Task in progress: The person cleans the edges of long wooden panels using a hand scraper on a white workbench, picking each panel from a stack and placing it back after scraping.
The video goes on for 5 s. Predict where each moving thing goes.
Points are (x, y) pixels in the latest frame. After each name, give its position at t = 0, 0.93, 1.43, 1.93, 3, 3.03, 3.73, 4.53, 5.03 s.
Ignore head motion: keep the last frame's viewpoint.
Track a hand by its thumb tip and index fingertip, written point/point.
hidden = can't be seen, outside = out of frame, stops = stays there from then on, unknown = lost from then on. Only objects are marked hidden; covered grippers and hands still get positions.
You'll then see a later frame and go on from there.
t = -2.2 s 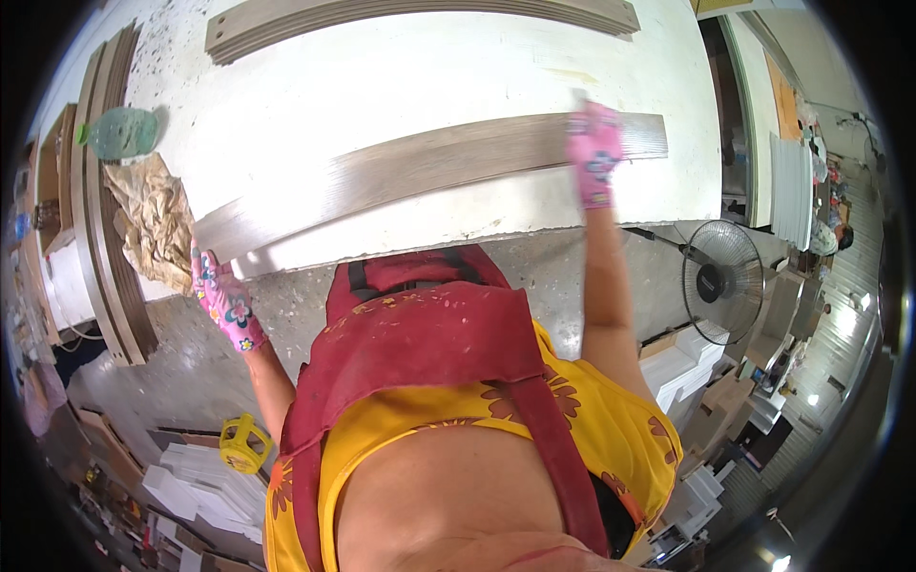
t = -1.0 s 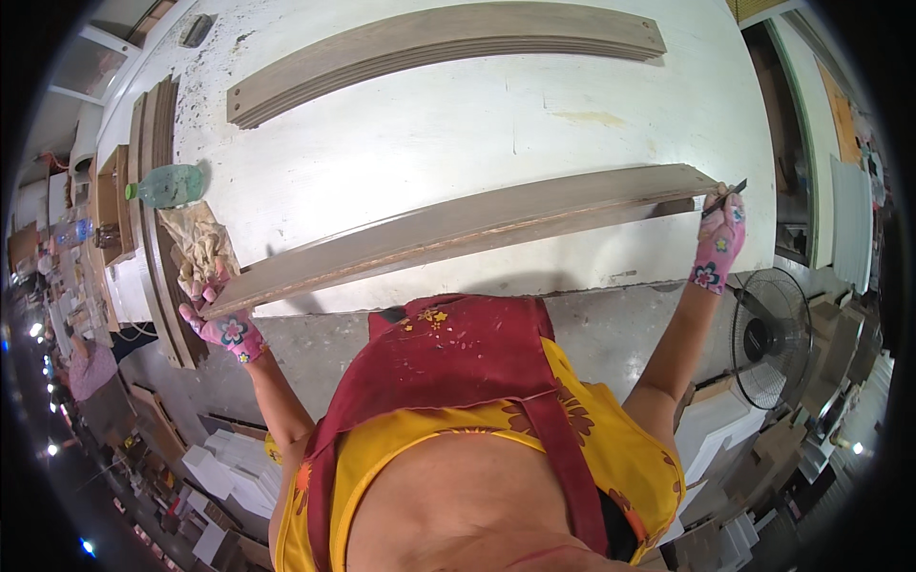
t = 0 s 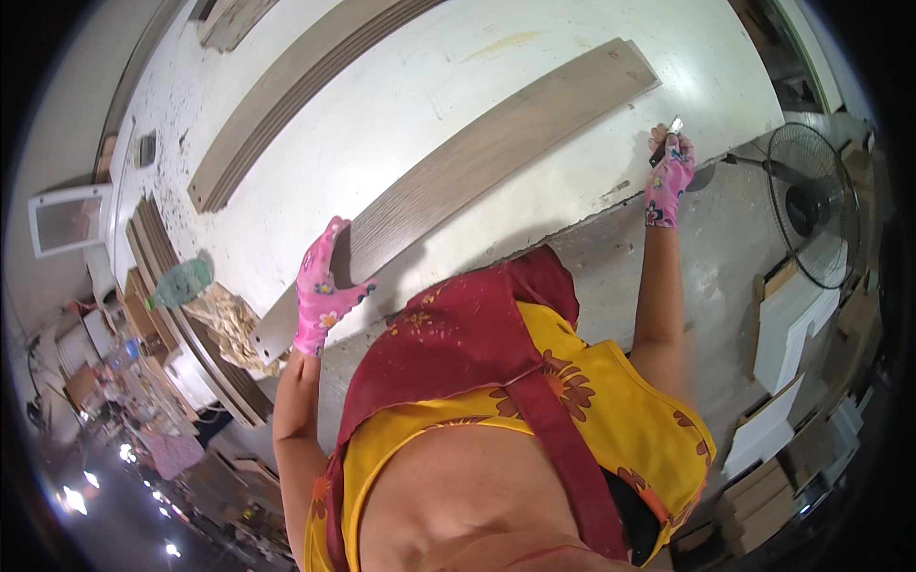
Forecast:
small metal hand scraper: (667, 139) (666, 135) (666, 129) (399, 189) hidden hidden hidden (296, 343) (316, 312)
long grey-brown wooden panel: (458, 172) (363, 7) (344, 15) (235, 147) stops
long grey-brown wooden panel: (477, 189) (477, 189) (477, 189) (475, 154) (427, 190) (421, 193) (388, 231) stops
left hand: (369, 279)/(339, 220) (288, 101)/(269, 55) (290, 104)/(273, 51) (365, 286)/(341, 222) (348, 297)/(318, 254) (342, 300)/(311, 258) (276, 337)/(278, 319) (280, 336)/(280, 316) (264, 332)/(254, 312)
right hand: (674, 136)/(674, 129) (666, 141)/(668, 135) (665, 135)/(666, 129) (413, 204)/(416, 193) (429, 195)/(433, 185) (452, 166)/(457, 157) (365, 244)/(368, 238) (304, 347)/(305, 347) (382, 212)/(393, 197)

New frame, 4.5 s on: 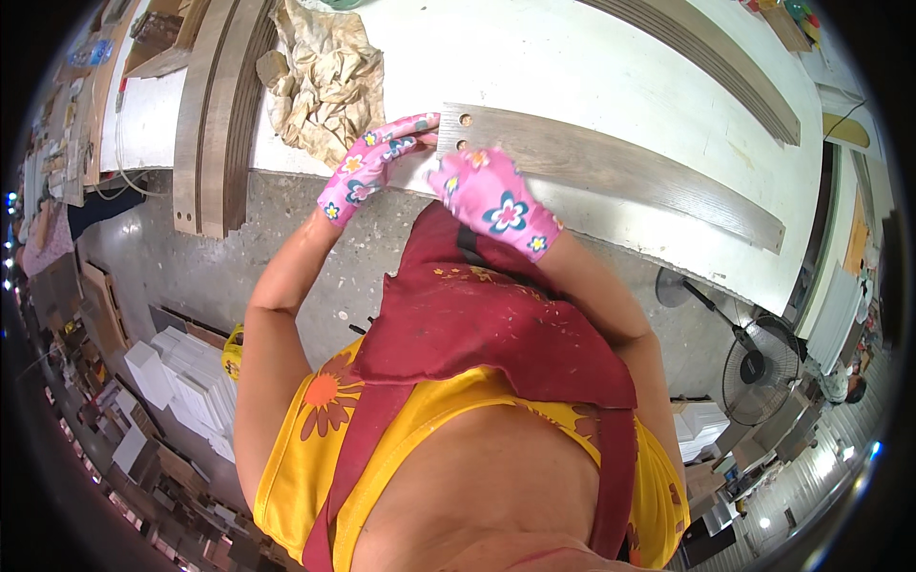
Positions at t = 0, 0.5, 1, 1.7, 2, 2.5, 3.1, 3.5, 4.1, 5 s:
small metal hand scraper: (434, 166) (516, 160) (590, 161) (776, 222) (786, 225) (789, 239) (783, 244) (764, 211) (658, 144) hidden
long grey-brown wooden panel: (608, 162) (604, 161) (646, 171) (646, 165) (661, 153) (659, 167) (647, 164) (605, 163) (597, 158) (599, 156)
left hand: (415, 140)/(435, 120) (440, 118)/(442, 85) (519, 145)/(540, 105) (378, 127)/(379, 100) (340, 97)/(357, 67) (407, 114)/(400, 82) (436, 111)/(426, 78) (398, 134)/(396, 102) (399, 129)/(400, 110) (403, 110)/(410, 94)
right hand: (443, 180)/(444, 181) (628, 152)/(632, 149) (594, 190)/(600, 173) (779, 229)/(776, 230) (785, 230)/(782, 227) (787, 243)/(786, 240) (781, 250)/(781, 250) (760, 214)/(759, 214) (654, 155)/(656, 154) (430, 180)/(431, 169)

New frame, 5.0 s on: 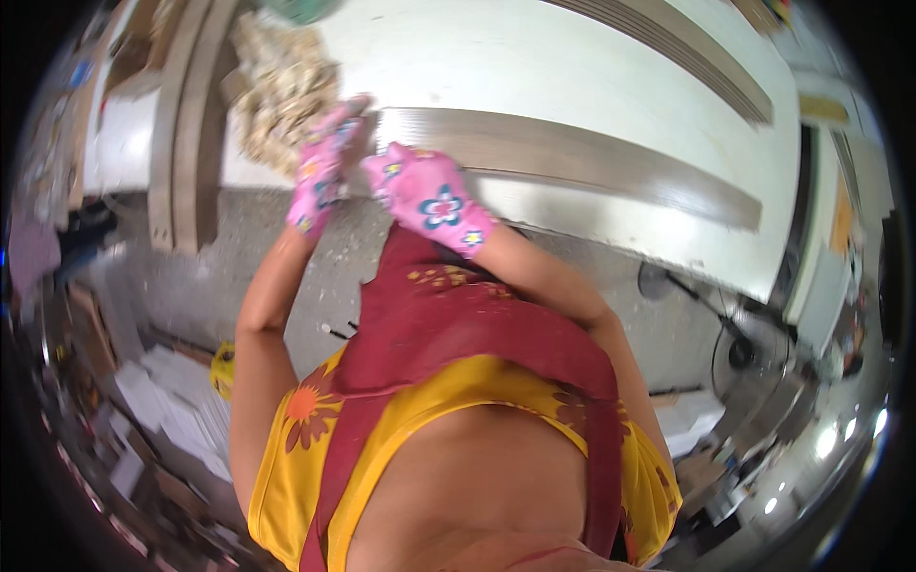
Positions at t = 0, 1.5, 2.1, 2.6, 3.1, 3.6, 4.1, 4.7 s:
small metal hand scraper: hidden (749, 250) (746, 245) (743, 242) (703, 244) (702, 239) (702, 241) (714, 218)
long grey-brown wooden panel: (558, 150) (647, 183) (625, 158) (643, 172) (653, 136) (683, 28) (658, 12) (651, 2)
left hand: (356, 120)/(364, 104) (530, 201)/(576, 146) (517, 153)/(506, 140) (500, 198)/(556, 111) (522, 149)/(566, 85) outside outside (593, 56)/(632, 16)
right hand: (385, 186)/(386, 176) (754, 252)/(751, 248) (633, 182)/(632, 186) (743, 246)/(741, 244) (700, 249)/(701, 250) (699, 246)/(700, 246) (700, 248)/(701, 247) (706, 233)/(709, 229)

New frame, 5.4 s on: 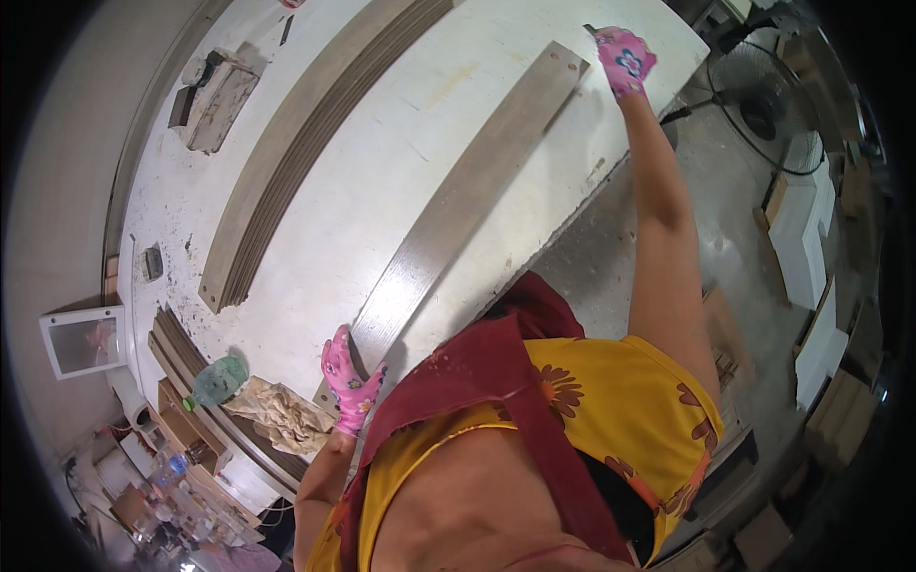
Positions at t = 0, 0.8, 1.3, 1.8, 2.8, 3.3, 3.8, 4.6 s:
small metal hand scraper: (591, 31) (434, 252) (346, 394) hidden hidden hidden (626, 58) (590, 114)
long grey-brown wooden panel: (451, 214) (418, 264) (419, 266) (414, 277) (398, 294) (435, 239) (451, 209) (427, 216)
left hand: (379, 366)/(344, 332) (318, 382)/(290, 362) (320, 394)/(316, 383) (320, 387)/(321, 375) (310, 396)/(293, 380) (403, 346)/(358, 302) (395, 334)/(365, 289) (370, 337)/(375, 309)
right hand: (600, 36)/(602, 32) (439, 230)/(442, 227) (370, 377)/(369, 371) (365, 349)/(368, 348) (393, 249)/(380, 255) (508, 127)/(504, 124) (624, 61)/(624, 59) (592, 115)/(596, 109)

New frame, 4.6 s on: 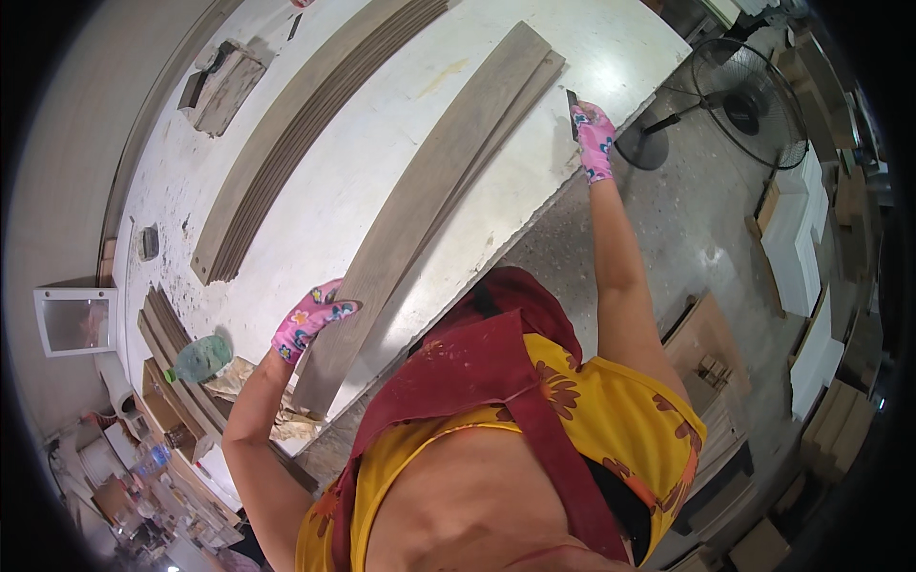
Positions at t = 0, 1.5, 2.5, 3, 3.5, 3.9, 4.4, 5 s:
small metal hand scraper: (572, 107) hidden (344, 267) (320, 390) (498, 88) (528, 83) (545, 155) (539, 152)
long grey-brown wooden panel: (412, 193) (397, 240) (370, 285) (378, 276) (378, 273) (400, 231) (406, 202) (381, 191)
left hand: (351, 308)/(359, 285) (364, 326)/(326, 284) (296, 381)/(300, 359) (302, 381)/(301, 360) (301, 382)/(281, 362) (384, 329)/(349, 277) (364, 299)/(347, 249) (334, 236)/(333, 229)
right hand: (573, 108)/(578, 103) (383, 255)/(387, 245) (354, 293)/(349, 307) (343, 398)/(341, 394) (496, 98)/(511, 96) (535, 92)/(539, 89) (544, 161)/(549, 154) (537, 162)/(543, 156)

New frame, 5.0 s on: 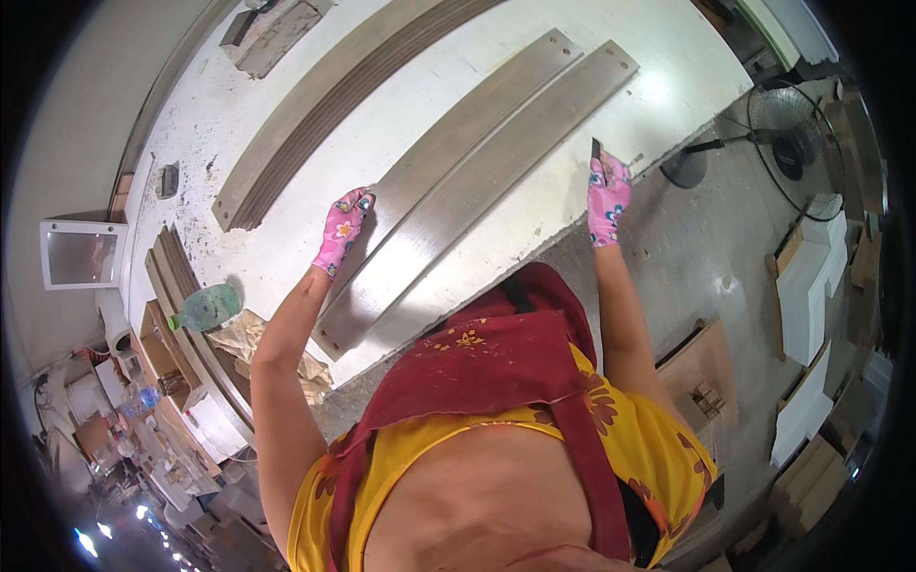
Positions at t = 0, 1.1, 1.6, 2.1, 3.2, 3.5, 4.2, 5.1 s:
small metal hand scraper: (597, 152) (596, 156) (595, 154) (408, 222) (400, 265) (569, 111) (386, 242) (558, 80)
long grey-brown wooden panel: (429, 160) (358, 42) (352, 42) (228, 236) stops
left hand: (371, 198)/(370, 191) (291, 76)/(280, 62) (326, 105)/(311, 57) (405, 294)/(370, 227) (375, 303)/(350, 266) (296, 336)/(286, 320) (318, 340)/(322, 324) (318, 335)/(295, 318)
right hand: (594, 161)/(600, 156) (597, 167)/(602, 160) (595, 165)/(601, 158) (442, 228)/(437, 219) (421, 272)/(423, 265) (572, 119)/(578, 115) (392, 260)/(399, 263) (562, 88)/(569, 85)

